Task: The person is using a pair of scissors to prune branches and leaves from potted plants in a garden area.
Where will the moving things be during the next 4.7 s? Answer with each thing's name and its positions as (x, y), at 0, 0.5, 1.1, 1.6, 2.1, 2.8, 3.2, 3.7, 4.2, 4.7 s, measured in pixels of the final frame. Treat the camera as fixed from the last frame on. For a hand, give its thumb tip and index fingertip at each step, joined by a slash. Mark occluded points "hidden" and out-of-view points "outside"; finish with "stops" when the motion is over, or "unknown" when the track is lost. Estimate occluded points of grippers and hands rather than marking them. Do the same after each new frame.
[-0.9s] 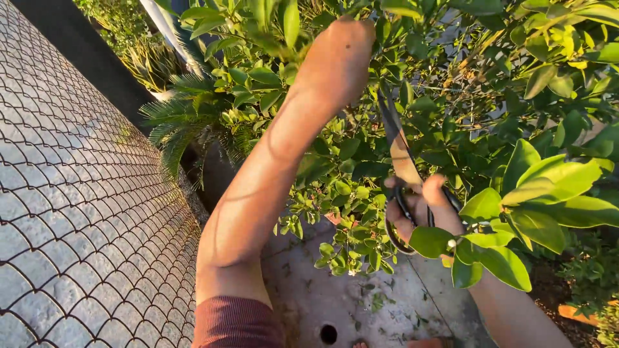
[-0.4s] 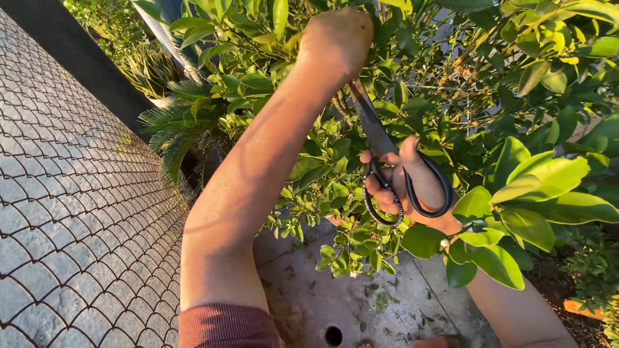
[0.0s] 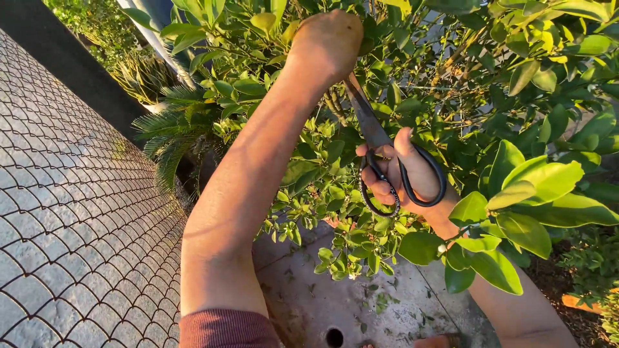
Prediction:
black-handled metal scissors: (377, 136) (363, 121) (389, 173) (432, 193) (444, 206) (424, 210) (431, 212) (424, 205) (454, 172) (426, 202)
small green leafy sprig: (346, 50) (348, 56) (367, 78) (357, 291) hidden hidden hidden hidden hidden hidden
left hand: (345, 51)/(348, 36) (346, 61)/(349, 48) (348, 84)/(347, 77) (339, 304)/(363, 261) (312, 160)/(310, 155) (288, 83)/(250, 32) (231, 130)/(226, 125) (291, 186)/(285, 178) (312, 207)/(308, 195) (321, 203)/(317, 193)
right hand: (411, 129)/(360, 154) (387, 117)/(349, 139) (417, 195)/(372, 185) (447, 225)/(417, 213) (463, 232)/(424, 220) (444, 230)/(411, 222) (461, 234)/(413, 222) (463, 225)/(407, 220) (484, 186)/(442, 183) (441, 216)/(416, 208)

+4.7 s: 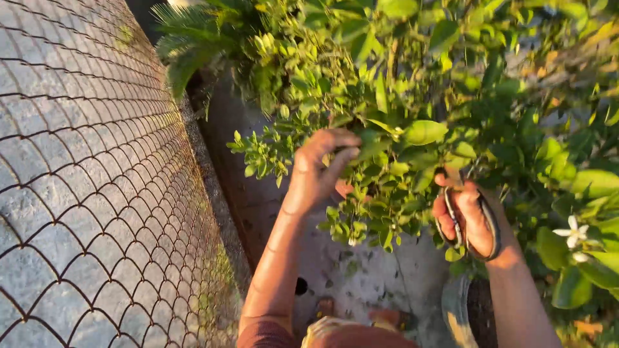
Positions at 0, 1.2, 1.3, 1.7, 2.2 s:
black-handled metal scissors: (455, 180) (471, 190) (467, 181) (459, 162) (462, 158)
left hand: (355, 154)/(355, 142) (421, 113)/(416, 110) (416, 109)/(415, 102) (410, 105)/(409, 101) (410, 111)/(408, 112)
right hand: (469, 196)/(438, 183) (486, 209)/(463, 199) (480, 197)/(458, 190) (465, 174)/(453, 173) (460, 174)/(463, 179)

